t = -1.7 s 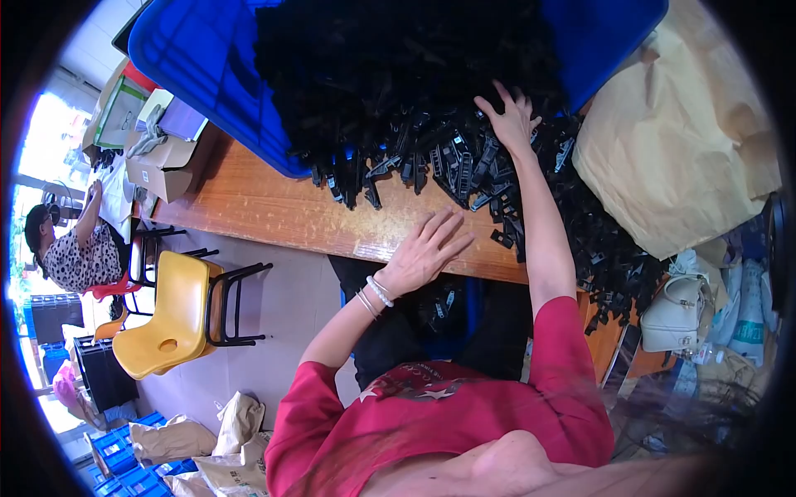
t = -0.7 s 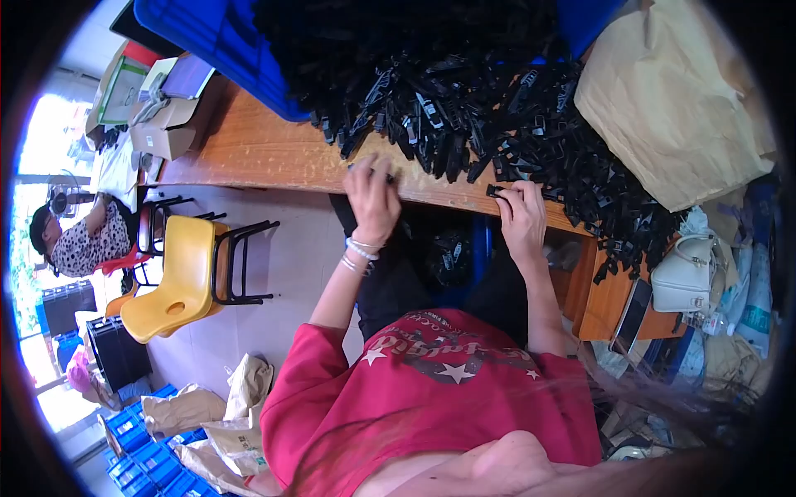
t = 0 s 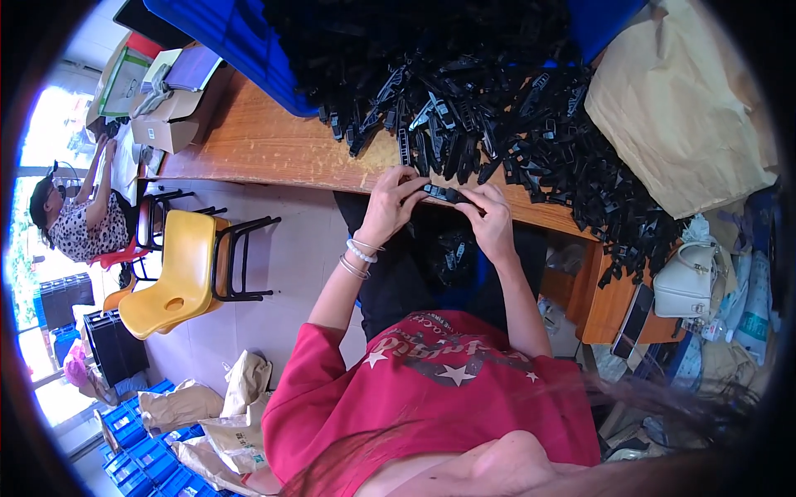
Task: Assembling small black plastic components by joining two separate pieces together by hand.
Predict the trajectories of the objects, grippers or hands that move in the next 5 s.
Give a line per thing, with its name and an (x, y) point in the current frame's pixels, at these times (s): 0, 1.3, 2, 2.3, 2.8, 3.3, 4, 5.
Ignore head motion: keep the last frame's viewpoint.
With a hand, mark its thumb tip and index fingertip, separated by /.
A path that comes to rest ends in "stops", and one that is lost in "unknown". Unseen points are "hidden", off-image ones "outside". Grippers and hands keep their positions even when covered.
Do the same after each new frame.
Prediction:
long black plastic clip: hidden (414, 179) (452, 191) (451, 193) (445, 194) hidden hidden hidden
short black plastic cap: hidden (492, 179) (489, 186) (474, 197) (458, 198) hidden hidden hidden
long black plastic clip: hidden hidden hidden hidden hidden (434, 181) (448, 191) hidden
short black plastic cap: hidden hidden hidden hidden hidden (504, 180) (490, 191) hidden
left hand: (424, 196)/(426, 180) (418, 192)/(419, 182) (436, 193)/(434, 179) (435, 196)/(435, 182) (439, 199)/(440, 187) (419, 183)/(426, 166) (444, 195)/(442, 180) (429, 172)/(433, 154)
right hand: (459, 206)/(461, 191) (487, 177)/(497, 173) (484, 193)/(490, 181) (478, 203)/(480, 190) (466, 204)/(467, 192) (504, 188)/(509, 184) (491, 202)/(496, 188) (507, 176)/(513, 172)

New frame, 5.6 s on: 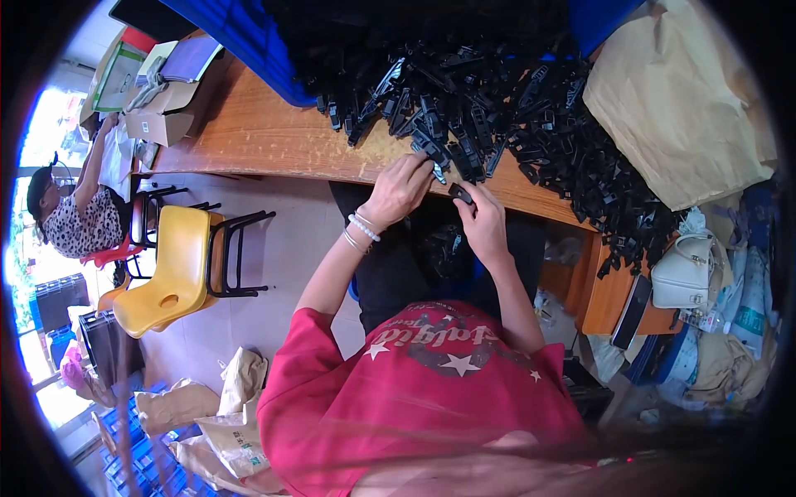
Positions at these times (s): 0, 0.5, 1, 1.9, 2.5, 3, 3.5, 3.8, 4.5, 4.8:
short black plastic cap: (460, 194) (456, 180) (448, 171) (466, 190) hidden hidden hidden hidden hidden hidden
long black plastic clip: hidden (420, 146) (407, 169) (445, 187) hidden hidden hidden hidden hidden hidden
long black plastic clip: hidden hidden (433, 150) (433, 150) (433, 150) (455, 175) (461, 175) (472, 182) (460, 179) hidden
short black plastic cap: hidden hidden hidden hidden hidden (513, 182) (500, 191) (489, 196) (468, 190) hidden
left hand: (432, 180)/(433, 162) (420, 169)/(419, 151) (401, 176)/(397, 163) (427, 189)/(431, 176) (433, 198)/(432, 177) (432, 182)/(441, 165) (455, 188)/(449, 162) (449, 194)/(452, 180) (452, 196)/(456, 181) (443, 183)/(446, 159)
right hand: (458, 198)/(460, 182) (457, 186)/(457, 165) (450, 180)/(453, 163) (469, 198)/(472, 184) (468, 198)/(466, 188) (508, 188)/(516, 177) (501, 199)/(507, 186) (490, 201)/(491, 188) (478, 198)/(478, 184) (510, 186)/(510, 171)

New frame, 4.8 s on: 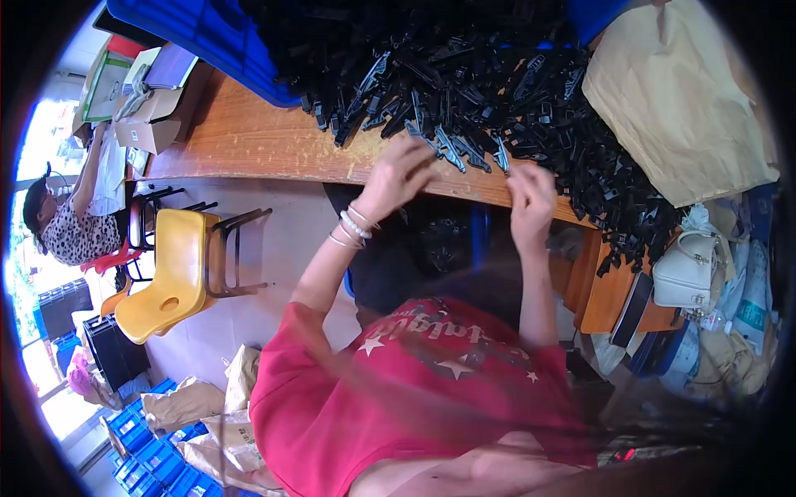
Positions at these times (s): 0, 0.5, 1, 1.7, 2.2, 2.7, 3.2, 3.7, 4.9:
long black plastic clip: hidden (435, 158) (447, 174) (485, 188) (482, 185) hidden hidden hidden hidden
short black plastic cap: hidden (525, 155) (506, 183) (512, 193) (494, 191) hidden hidden hidden hidden
long black plastic clip: hidden hidden hidden hidden (447, 140) (464, 167) (461, 178) (462, 187) hidden
short black plastic cap: hidden hidden hidden hidden hidden (519, 148) (512, 187) (483, 194) hidden
left hand: (436, 180)/(438, 155) (426, 171)/(431, 156) (437, 184)/(427, 175) (472, 185)/(479, 168) (479, 198)/(481, 177) (457, 176)/(456, 165) (454, 180)/(452, 161) (443, 186)/(446, 172) (469, 171)/(478, 154)
right hand: (506, 182)/(506, 167) (529, 164)/(530, 147) (507, 193)/(513, 179) (509, 200)/(517, 188) (497, 197)/(498, 188) (519, 158)/(520, 152) (514, 193)/(519, 184) (486, 202)/(489, 188) (540, 189)/(554, 188)

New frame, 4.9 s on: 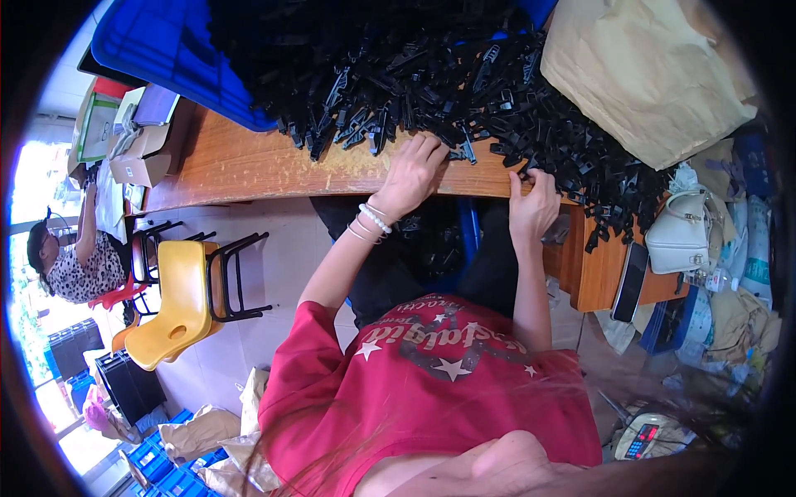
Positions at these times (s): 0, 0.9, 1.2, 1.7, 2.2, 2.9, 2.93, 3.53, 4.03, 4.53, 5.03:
long black plastic clip: (453, 154) (450, 180) (447, 181) hidden hidden hidden hidden hidden hidden hidden hidden
short black plastic cap: (525, 173) (472, 182) (458, 183) hidden hidden hidden hidden hidden hidden hidden hidden
long black plastic clip: (469, 149) (469, 149) (469, 149) (473, 144) (472, 180) hidden hidden hidden hidden hidden hidden
long black plastic clip: hidden hidden hidden hidden (451, 137) (451, 137) (451, 137) (467, 163) (439, 161) (471, 176) hidden
short black plastic cap: hidden hidden hidden hidden hidden hidden hidden (571, 219) (513, 187) (487, 185) hidden
left hand: (441, 169)/(446, 150) (438, 186)/(437, 172) (443, 192)/(445, 176) (467, 169)/(476, 155) (458, 182)/(460, 166) (466, 198)/(467, 173) (464, 188)/(465, 165) (458, 173)/(466, 155) (437, 178)/(425, 167) (459, 180)/(467, 167) (465, 187)/(468, 165)
right hand: (515, 176)/(529, 172) (478, 189)/(481, 176) (466, 191)/(465, 178) (521, 180)/(521, 169) (511, 186)/(518, 173) (496, 200)/(496, 192) (505, 202)/(506, 194) (559, 220)/(572, 212) (509, 190)/(517, 181) (490, 193)/(495, 180) (484, 193)/(483, 182)

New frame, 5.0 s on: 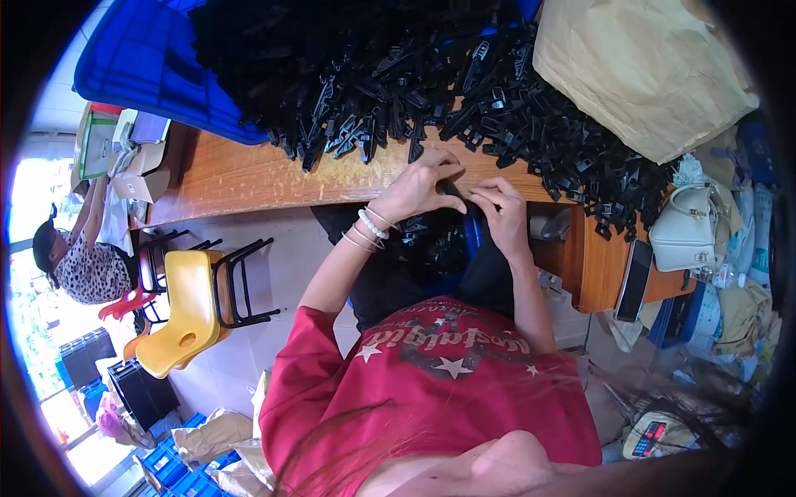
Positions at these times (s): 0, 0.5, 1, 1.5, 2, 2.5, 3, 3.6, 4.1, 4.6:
long black plastic clip: hidden (444, 130) (442, 166) (469, 182) (457, 179) (456, 183) hidden hidden hidden hidden
short black plastic cap: hidden (507, 168) (514, 187) (488, 194) (480, 189) (468, 190) hidden hidden hidden hidden
long black plastic clip: hidden hidden hidden hidden hidden (413, 146) (421, 147) (421, 159) (441, 181) hidden
short black plastic cap: hidden hidden hidden hidden hidden hidden (549, 183) (474, 168) (462, 184) hidden
left hand: (458, 190)/(461, 167) (449, 138)/(443, 135) (431, 171)/(439, 148) (473, 188)/(467, 176) (437, 185)/(443, 172) (445, 194)/(451, 178) (420, 169)/(419, 155) (417, 179)/(405, 168) (425, 187)/(429, 173) (430, 182)/(424, 158)
right hand: (479, 195)/(478, 184) (501, 161)/(511, 159) (524, 171)/(507, 160) (484, 194)/(502, 147) (479, 197)/(483, 180) (467, 198)/(471, 184) (543, 176)/(552, 174) (482, 172)/(480, 157) (470, 189)/(469, 176) (464, 210)/(463, 198)

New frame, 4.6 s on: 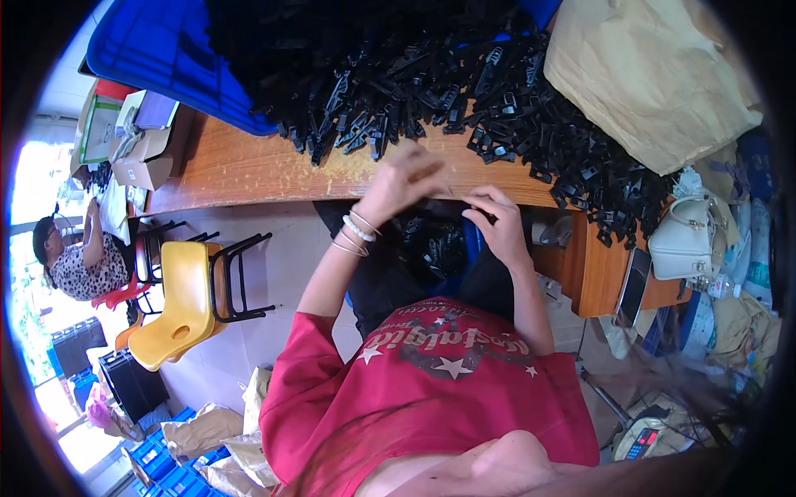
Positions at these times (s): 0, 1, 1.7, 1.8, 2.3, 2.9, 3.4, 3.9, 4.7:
long black plastic clip: hidden (451, 165) (449, 177) (447, 182) hidden hidden hidden hidden hidden
short black plastic cap: hidden (488, 175) (462, 182) (459, 185) hidden hidden hidden hidden hidden
long black plastic clip: hidden hidden hidden hidden (381, 148) (451, 183) (439, 187) hidden hidden
short black plastic cap: hidden hidden hidden hidden (500, 151) (467, 176) (453, 188) hidden hidden
long black plastic clip: hidden hidden hidden hidden hidden hidden hidden (412, 115) (451, 183)
short black plastic cap: hidden hidden hidden hidden hidden hidden (508, 160) (509, 157) (474, 183)
left hand: (438, 182)/(433, 158) (451, 194)/(454, 178) (447, 187)/(450, 171) (448, 196)/(448, 172) (384, 164)/(374, 156) (453, 177)/(447, 179) (434, 196)/(436, 182) (421, 145)/(424, 129) (441, 190)/(442, 177)
right hand: (470, 211)/(470, 200) (487, 182)/(497, 166) (470, 193)/(470, 179) (467, 195)/(467, 178) (499, 163)/(499, 144) (472, 181)/(467, 162) (459, 197)/(459, 181) (510, 161)/(512, 151) (479, 193)/(480, 178)

